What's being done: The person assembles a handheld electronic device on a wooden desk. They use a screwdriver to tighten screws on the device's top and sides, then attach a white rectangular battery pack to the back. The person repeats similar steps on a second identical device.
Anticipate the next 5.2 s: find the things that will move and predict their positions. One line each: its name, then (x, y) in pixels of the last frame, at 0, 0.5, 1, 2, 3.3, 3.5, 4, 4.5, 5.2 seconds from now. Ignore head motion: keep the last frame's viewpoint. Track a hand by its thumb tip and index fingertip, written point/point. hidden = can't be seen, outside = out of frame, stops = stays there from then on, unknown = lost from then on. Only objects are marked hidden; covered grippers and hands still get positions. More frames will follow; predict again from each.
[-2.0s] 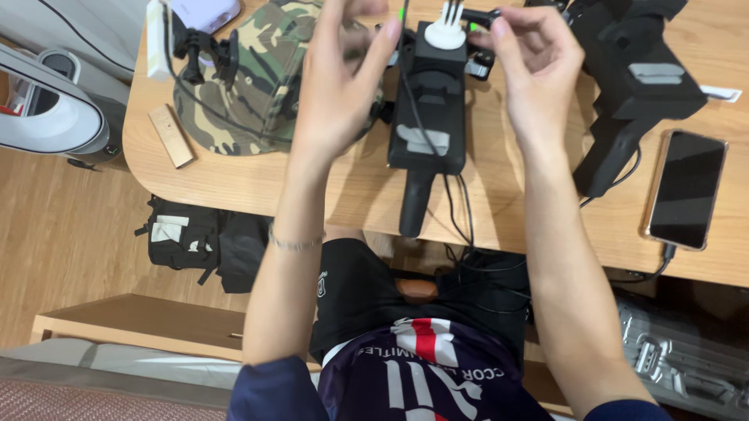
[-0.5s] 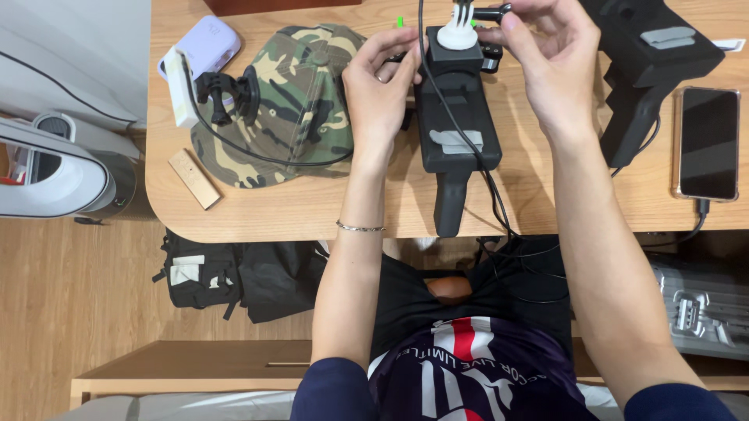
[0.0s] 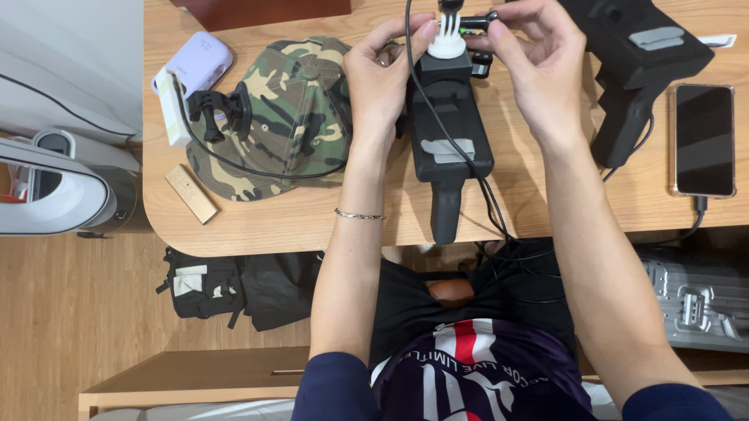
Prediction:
left hand: (431, 28)/(429, 19) (431, 35)/(434, 14) (431, 29)/(431, 19) (436, 39)/(433, 16) (435, 34)/(434, 29) (434, 36)/(434, 28) (434, 35)/(435, 28) (432, 37)/(431, 31) (426, 45)/(431, 32)

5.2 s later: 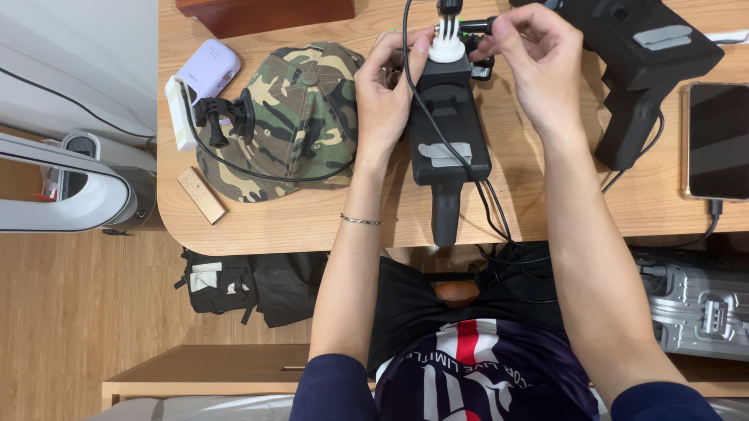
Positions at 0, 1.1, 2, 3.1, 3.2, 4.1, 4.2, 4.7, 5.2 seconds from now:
right hand: (498, 25)/(494, 23) (501, 38)/(500, 23) (495, 22)/(490, 20) (506, 7)/(496, 21) (509, 25)/(504, 12) (499, 32)/(500, 8) (499, 34)/(497, 13) (498, 28)/(488, 28) (502, 23)/(488, 37)

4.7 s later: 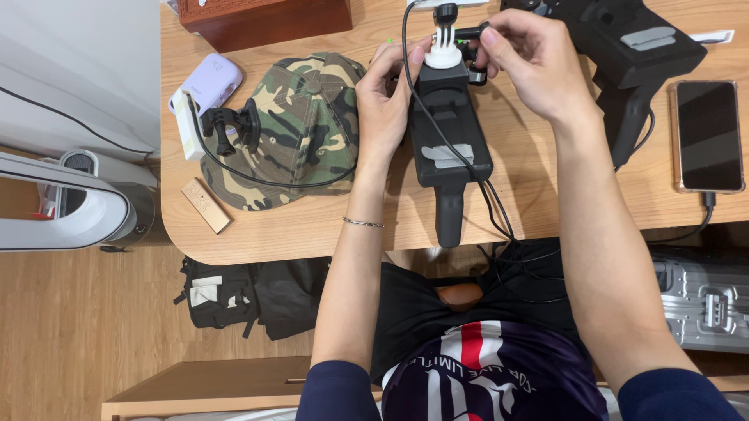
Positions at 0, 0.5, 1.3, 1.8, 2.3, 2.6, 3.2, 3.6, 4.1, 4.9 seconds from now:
gray tape strip: (447, 153) (447, 153) (447, 153) (447, 153) (447, 153) (447, 153) (455, 136) (461, 137) (455, 142) (449, 155)
thin black cable: (441, 134) (441, 134) (441, 134) (441, 134) (441, 134) (441, 134) (447, 152) (457, 141) (457, 145) (441, 125)
left hand: (424, 55)/(430, 41) (424, 56)/(430, 43) (423, 56)/(430, 42) (399, 73)/(396, 43) (442, 148)/(407, 119) (424, 142)/(404, 116) (431, 129)/(419, 104) (446, 126)/(436, 106) (447, 133)/(436, 127) (428, 145)/(431, 135)
right hand: (483, 35)/(474, 36) (486, 31)/(474, 44) (484, 26)/(474, 51) (505, 75)/(490, 74) (472, 197)/(458, 178) (452, 151)/(449, 131) (450, 114)/(444, 110) (480, 93)/(471, 95) (448, 114)/(443, 114) (455, 134)/(451, 125)

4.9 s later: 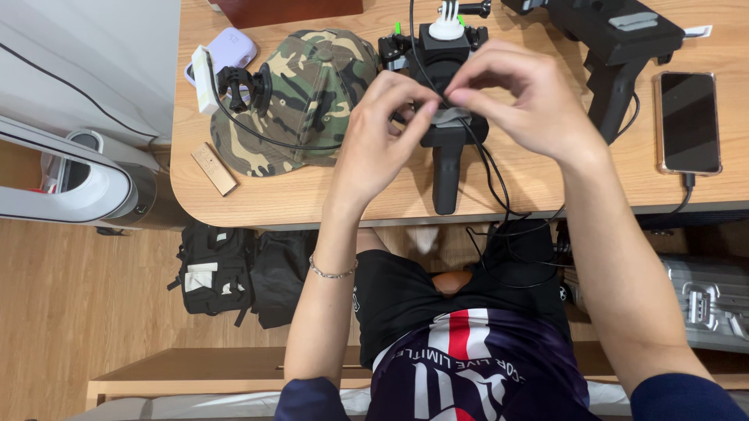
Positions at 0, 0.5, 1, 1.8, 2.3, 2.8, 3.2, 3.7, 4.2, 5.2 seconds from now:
black handheld gripper device: (446, 94) (446, 94) (446, 94) (446, 94) (459, 87) (471, 91) (472, 94) (471, 99) stops
white rectangular module: hidden hidden hidden hidden hidden outside (526, 25) (516, 29) (514, 31) (502, 24)
gray tape strip: (448, 115) (451, 114) (450, 113) (466, 74) stops
thin black cable: (441, 97) (449, 57) stops
left hand: (429, 109)/(432, 101) (440, 125)/(442, 112) (445, 149)/(442, 107) (418, 102)/(406, 85) (439, 121)/(421, 89) (449, 124)/(403, 29) (497, 89)/(485, 26) (506, 83)/(509, 39) (499, 80)/(499, 44) (489, 77)/(480, 35)
right hand: (455, 99)/(452, 89) (472, 125)/(463, 108) (483, 131)/(465, 113) (495, 84)/(471, 100) (479, 88)/(459, 90) (484, 101)/(485, 44) (485, 105)/(482, 64) (482, 111)/(481, 65) stops

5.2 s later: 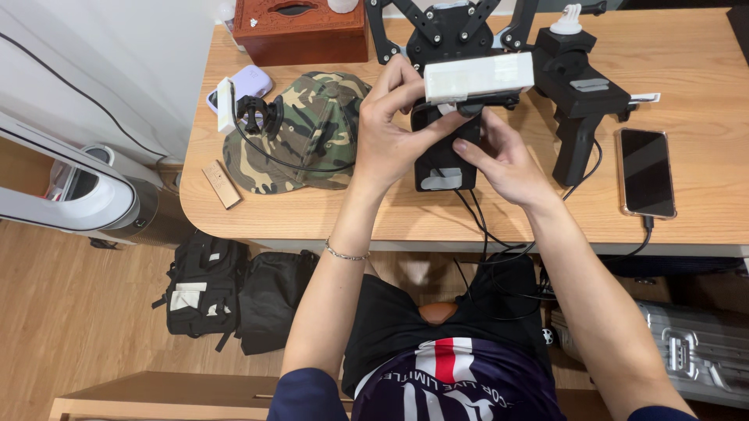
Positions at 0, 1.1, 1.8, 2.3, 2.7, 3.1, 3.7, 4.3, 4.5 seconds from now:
black handheld gripper device: (446, 136) (445, 106) (435, 98) (439, 99) (437, 92) stops
black handheld gripper device: (579, 78) (579, 78) (579, 78) (579, 78) (579, 78) (579, 78) (579, 78) (567, 83) (547, 86)
white rectangular module: (477, 77) hidden hidden hidden hidden hidden hidden outside outside
left hand: (462, 117)/(453, 83) (436, 126)/(411, 117) (429, 108)/(425, 127) (426, 110)/(426, 128) (411, 104)/(408, 128) (426, 158)/(423, 153) (582, 352)/(605, 339) (563, 15)/outside (546, 16)/outside
right hand: (456, 147)/(458, 107) (457, 104)/(446, 116) (449, 99)/(438, 113) (451, 97)/(435, 115) (469, 90)/(443, 110) (490, 118)/(477, 122) (612, 88)/(597, 81) (601, 100)/(601, 83) (606, 90)/(599, 84)

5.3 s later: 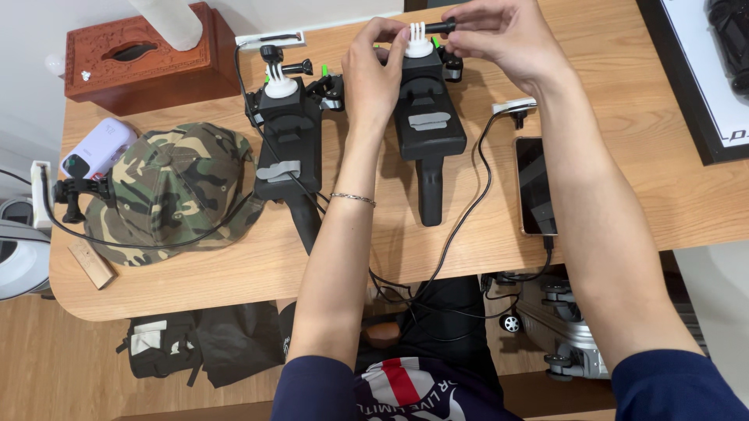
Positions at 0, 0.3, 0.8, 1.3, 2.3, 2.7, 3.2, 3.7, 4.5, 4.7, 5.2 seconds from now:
right hand: (453, 33)/(448, 16) (454, 18)/(447, 23) (461, 19)/(452, 30) (456, 14)/(451, 17) (444, 28)/(441, 16) (443, 23)/(440, 19) (442, 29)/(440, 17) (453, 21)/(446, 17) (453, 29)/(448, 16) (453, 30)/(449, 18) (454, 8)/(448, 32)

